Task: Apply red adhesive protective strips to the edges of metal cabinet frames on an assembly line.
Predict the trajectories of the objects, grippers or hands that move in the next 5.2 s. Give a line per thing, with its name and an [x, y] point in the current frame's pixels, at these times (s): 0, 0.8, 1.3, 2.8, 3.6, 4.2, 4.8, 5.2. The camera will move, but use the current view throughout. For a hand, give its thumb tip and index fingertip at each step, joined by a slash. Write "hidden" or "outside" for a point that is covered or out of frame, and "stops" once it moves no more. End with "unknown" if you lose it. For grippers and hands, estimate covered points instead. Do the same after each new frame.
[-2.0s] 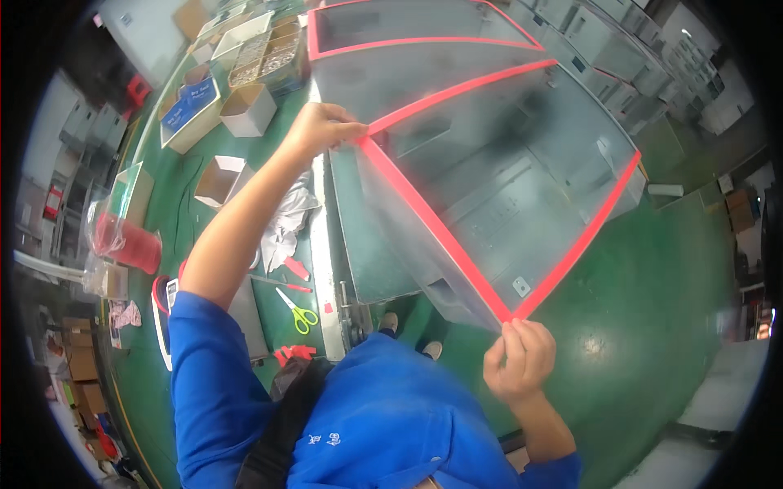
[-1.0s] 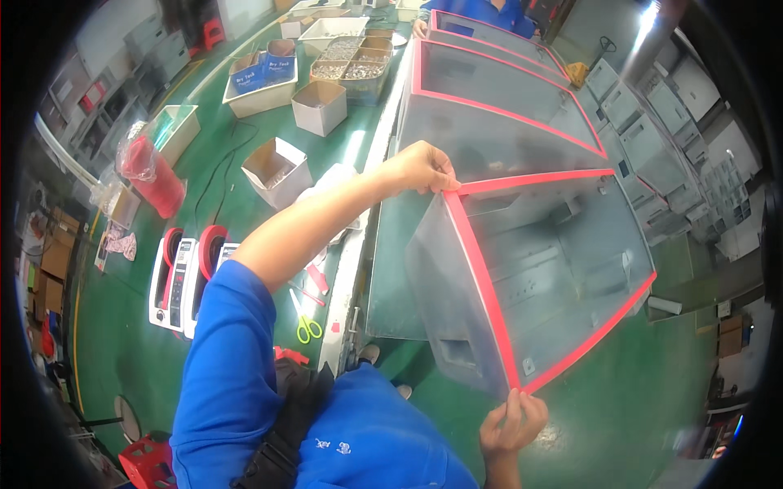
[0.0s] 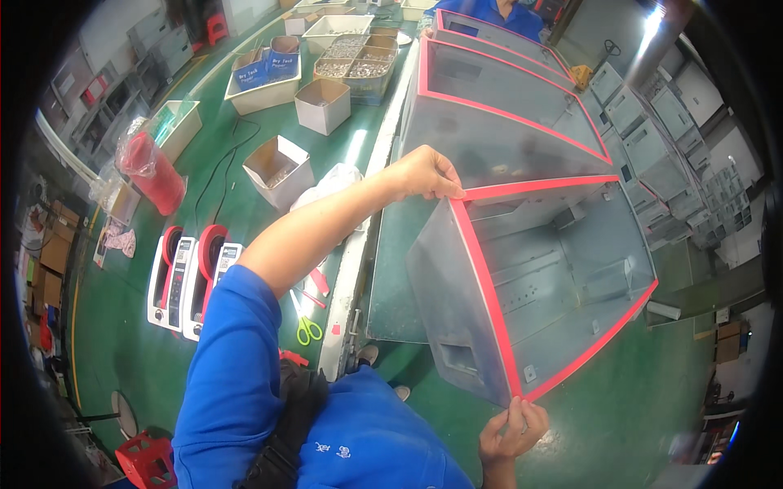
red adhesive strip: [489, 295] [487, 296] [478, 296] [490, 315] [490, 314] [490, 314] [496, 324] [489, 312]
left hand: [461, 196]/[454, 193] [457, 184]/[457, 184] [441, 180]/[445, 183] [461, 342]/[498, 326] stops
right hand: [513, 414]/[520, 400] [511, 413]/[517, 399] [505, 415]/[510, 402] [533, 382]/[528, 383] stops

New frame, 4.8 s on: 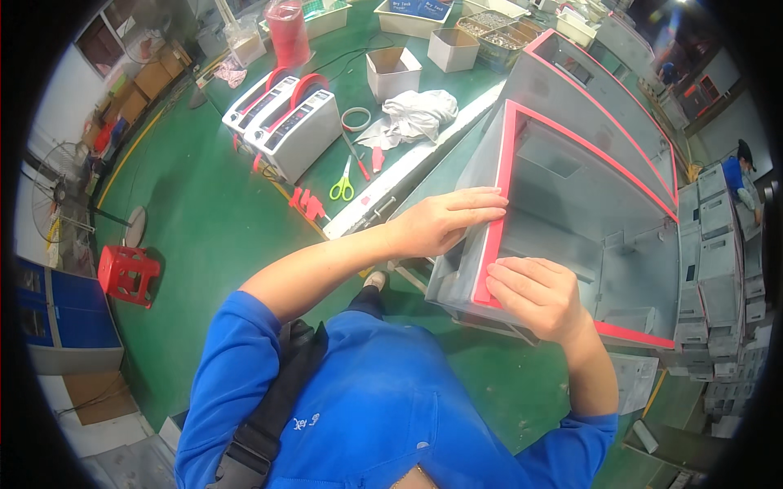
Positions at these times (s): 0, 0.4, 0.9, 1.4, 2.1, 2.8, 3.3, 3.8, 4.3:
right hand: [506, 296]/[502, 282] [507, 296]/[503, 283] [500, 311]/[492, 293] [491, 338]/[486, 331] [501, 311]/[497, 302] [500, 313]/[498, 300] [498, 315]/[495, 301] [507, 314]/[508, 292] [475, 124]/[498, 103]

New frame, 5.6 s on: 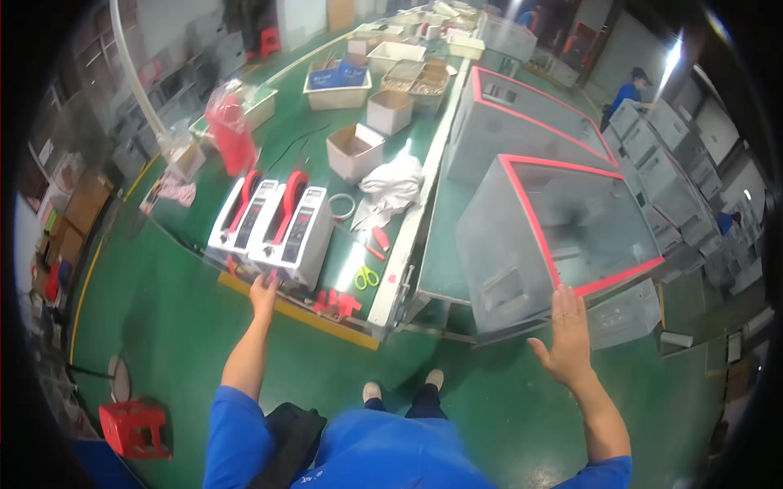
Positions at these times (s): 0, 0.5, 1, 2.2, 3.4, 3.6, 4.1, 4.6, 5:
red adhesive strip: [268, 282] [344, 362] [531, 388] [642, 278] [652, 243] [652, 227] [636, 213] [632, 221] [629, 226]
left hand: [277, 279]/[266, 273] [334, 346]/[334, 335] [534, 384]/[534, 376] [637, 283]/[640, 276] [649, 298]/[648, 295] [652, 284]/[651, 282] [648, 268]/[647, 272] [648, 276]/[648, 281] [644, 281]/[644, 287]
right hand: [533, 339]/[561, 292] [515, 262]/[518, 243] [633, 328]/[633, 306] [647, 277]/[645, 273] [652, 205]/[650, 201] [649, 189]/[648, 185] [625, 174]/[623, 175] [617, 181]/[614, 180] [616, 185]/[612, 184]

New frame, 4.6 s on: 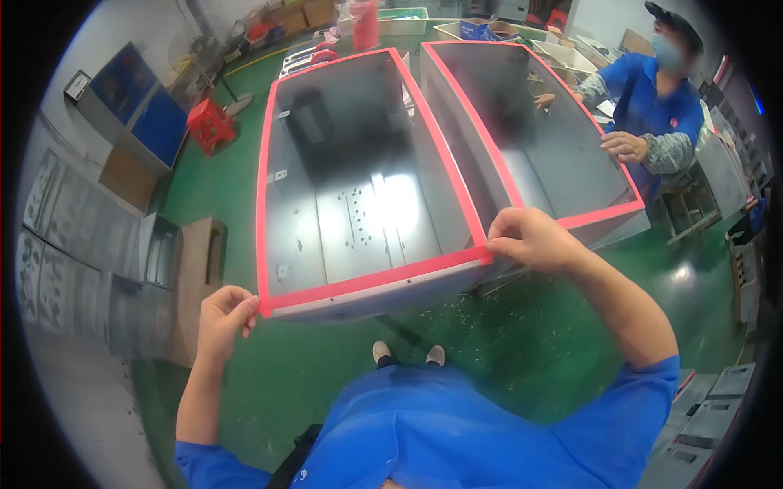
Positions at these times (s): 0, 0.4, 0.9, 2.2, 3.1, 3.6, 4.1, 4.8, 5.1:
left hand: [256, 300]/[253, 304] [256, 299]/[253, 305] [255, 296]/[252, 303] [255, 300]/[251, 305] [256, 305]/[252, 308] [270, 298]/[271, 303] [272, 300]/[274, 302] stops

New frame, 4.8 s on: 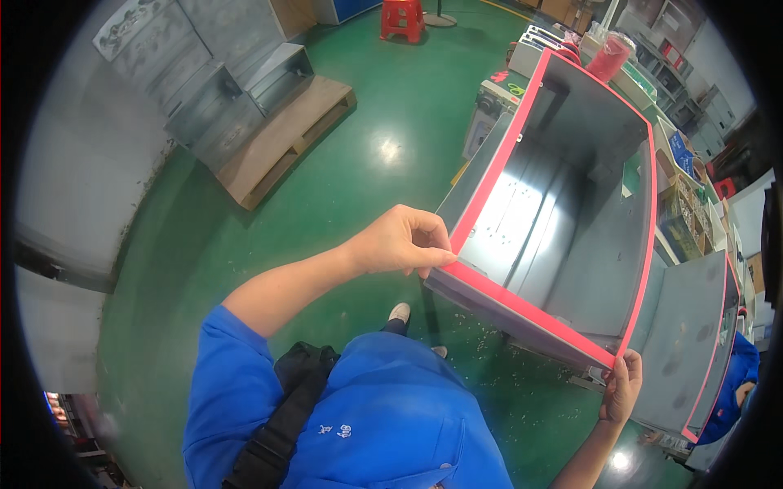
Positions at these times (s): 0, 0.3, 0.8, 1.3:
red adhesive strip: [536, 314] [536, 316] [528, 319] [530, 332]
left hand: [453, 260]/[444, 260] [452, 262]/[443, 261] [443, 255]/[455, 242] [421, 270]/[444, 267]

